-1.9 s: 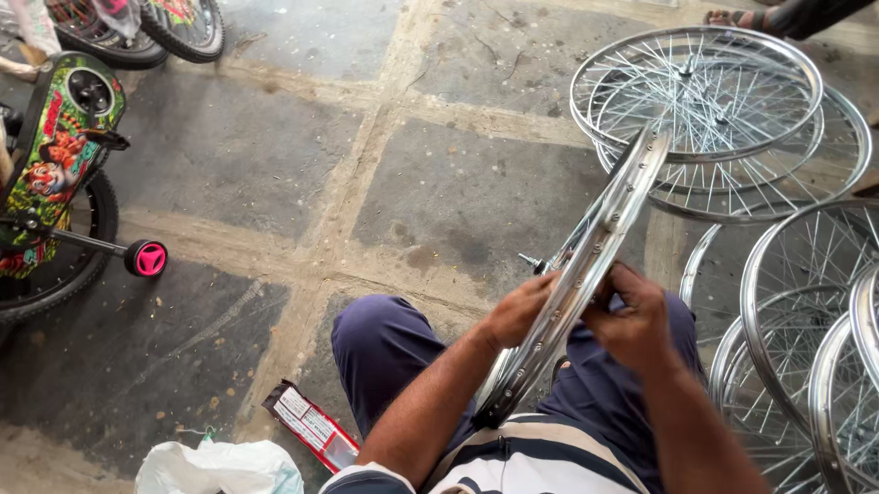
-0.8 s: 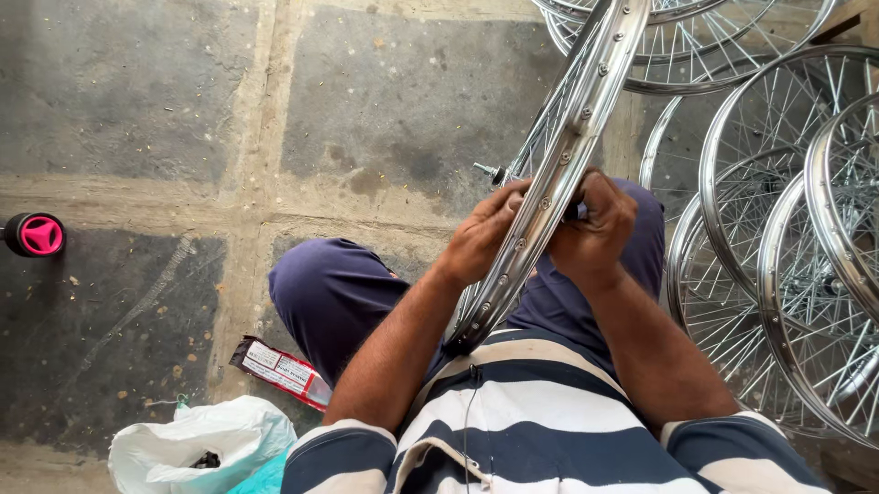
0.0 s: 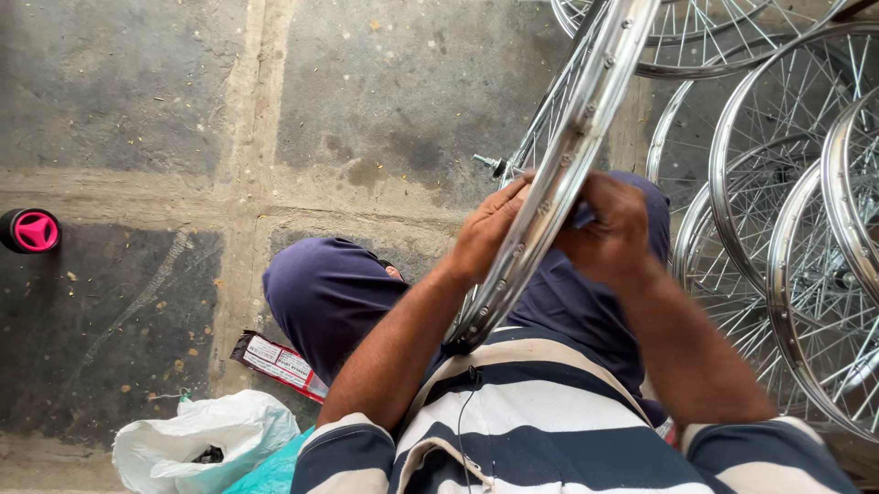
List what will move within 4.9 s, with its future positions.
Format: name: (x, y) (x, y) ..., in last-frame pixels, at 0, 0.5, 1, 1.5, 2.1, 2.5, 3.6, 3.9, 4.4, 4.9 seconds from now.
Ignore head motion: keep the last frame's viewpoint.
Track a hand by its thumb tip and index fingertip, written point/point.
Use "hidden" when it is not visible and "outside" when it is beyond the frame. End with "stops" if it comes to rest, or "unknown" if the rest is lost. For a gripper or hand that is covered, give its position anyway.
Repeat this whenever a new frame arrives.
chrome spoked bicycle wheel: (556, 167) (552, 164) (563, 165) (561, 167) (561, 167) (566, 168) (552, 165) (544, 167) (555, 158) (541, 158)
small metal spoke key: hidden hidden hidden hidden hidden hidden (553, 191) (531, 189) hidden hidden
left hand: (521, 197)/(544, 179) (519, 199)/(546, 203) (524, 205)/(549, 193) (519, 209)/(546, 206) (519, 213)/(545, 205) (516, 216)/(545, 204) (567, 223)/(556, 146) (534, 259)/(521, 198) (547, 262)/(531, 204) (545, 269)/(474, 184)
right hand: (536, 213)/(548, 181) (531, 231)/(529, 191) (532, 238)/(528, 202) (538, 245)/(532, 209) (530, 246)/(527, 207) (539, 215)/(565, 195) (542, 217)/(537, 198) (538, 184)/(539, 168) (539, 178)/(520, 177) (512, 215)/(505, 189)

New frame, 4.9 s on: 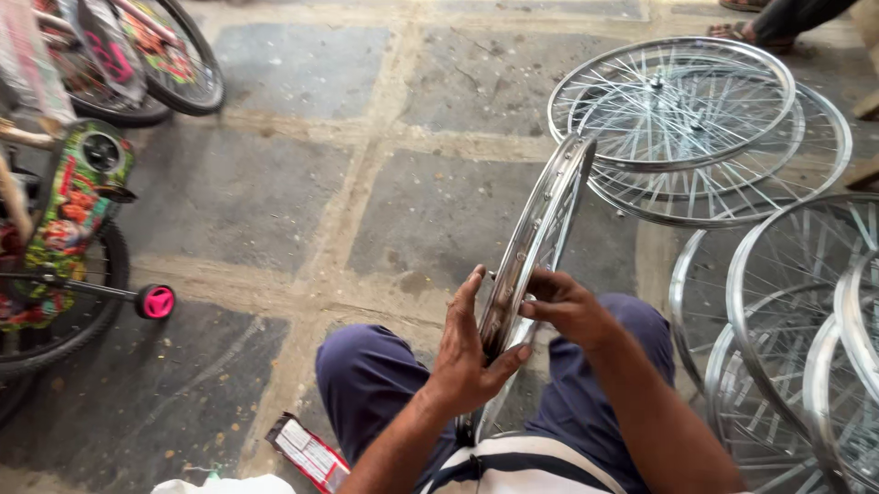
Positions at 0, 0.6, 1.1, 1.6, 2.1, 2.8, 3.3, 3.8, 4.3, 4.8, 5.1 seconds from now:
chrome spoked bicycle wheel: (529, 268) (540, 256) (527, 256) (527, 258) (532, 262) (527, 263) (536, 248) (538, 262) (525, 276) (543, 284) (552, 283)
left hand: (527, 351)/(474, 278) (530, 363)/(470, 279) (527, 363)/(469, 277) (526, 364)/(468, 282) (528, 366)/(473, 286) (528, 349)/(470, 261) (521, 334)/(493, 250) (526, 361)/(489, 274) (501, 303)/(521, 291) (521, 313)/(543, 298) (524, 301)/(545, 292)
right hand: (511, 313)/(506, 292) (515, 308)/(517, 278) (521, 323)/(518, 276) (524, 315)/(512, 293) (524, 314)/(521, 276) (523, 309)/(536, 288) (547, 289)/(549, 274) (527, 305)/(522, 276) (525, 320)/(520, 283) (534, 324)/(534, 287) (547, 299)/(566, 285)

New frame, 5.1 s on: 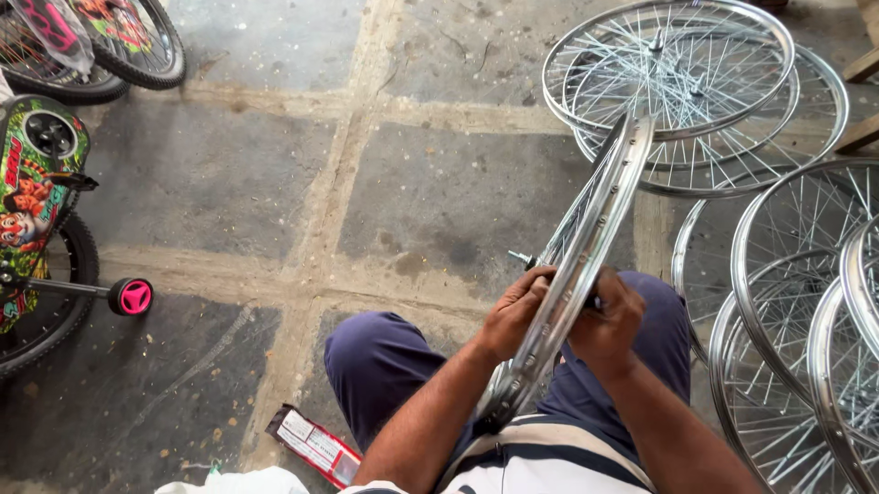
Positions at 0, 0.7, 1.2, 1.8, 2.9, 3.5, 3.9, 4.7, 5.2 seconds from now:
chrome spoked bicycle wheel: (570, 268) (565, 263) (553, 260) (557, 261) (555, 260) (535, 258) (555, 252) (545, 239) (546, 237)
left hand: (539, 287)/(559, 276) (535, 290)/(557, 278) (531, 288)/(557, 285) (525, 286)/(548, 279) (523, 287)/(542, 284) (546, 307)/(516, 219) (541, 340)/(508, 257) (546, 345)/(486, 255) (548, 349)/(489, 260)
right hand: (569, 286)/(590, 271) (558, 317)/(549, 280) (540, 313)/(536, 283) (543, 289)/(559, 278) (541, 290)/(553, 277) (562, 286)/(559, 270) (546, 278)/(541, 268) (528, 299)/(519, 271) (535, 281)/(540, 252)

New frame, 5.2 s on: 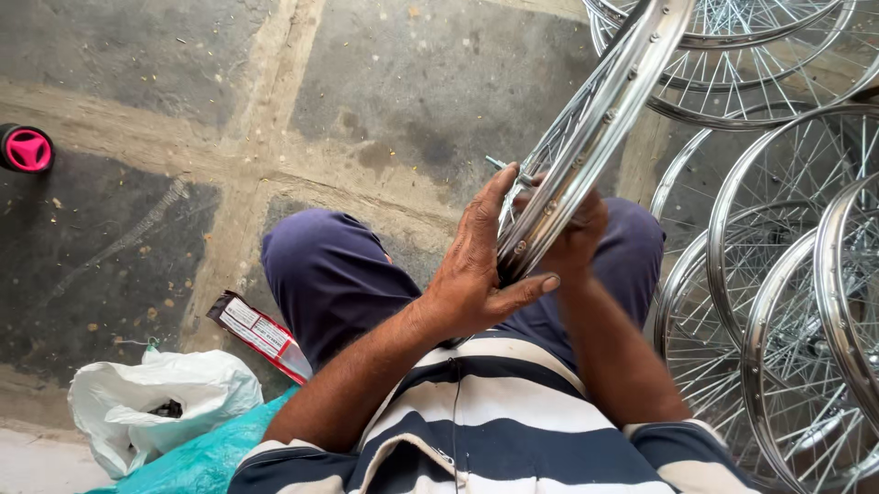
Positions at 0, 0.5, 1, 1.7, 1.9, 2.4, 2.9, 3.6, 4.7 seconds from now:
chrome spoked bicycle wheel: (577, 154) (587, 161) (589, 162) (584, 160) (582, 162) (586, 163) (582, 161) (554, 156) (549, 154)
small metal spoke key: hidden hidden hidden hidden hidden hidden (579, 228) (575, 197) hidden
left hand: (554, 288)/(504, 174) (555, 290)/(507, 174) (555, 291)/(508, 178) (557, 293)/(511, 181) (554, 289)/(506, 180) (554, 296)/(511, 181) (555, 292)/(511, 181) (526, 262)/(507, 167) (527, 275)/(493, 174)
right hand: (547, 204)/(561, 171) (548, 205)/(573, 183) (538, 209)/(543, 191) (518, 214)/(522, 199) (551, 224)/(552, 181) (542, 212)/(555, 177) (550, 225)/(562, 218) (557, 216)/(583, 203) (563, 204)/(551, 179)

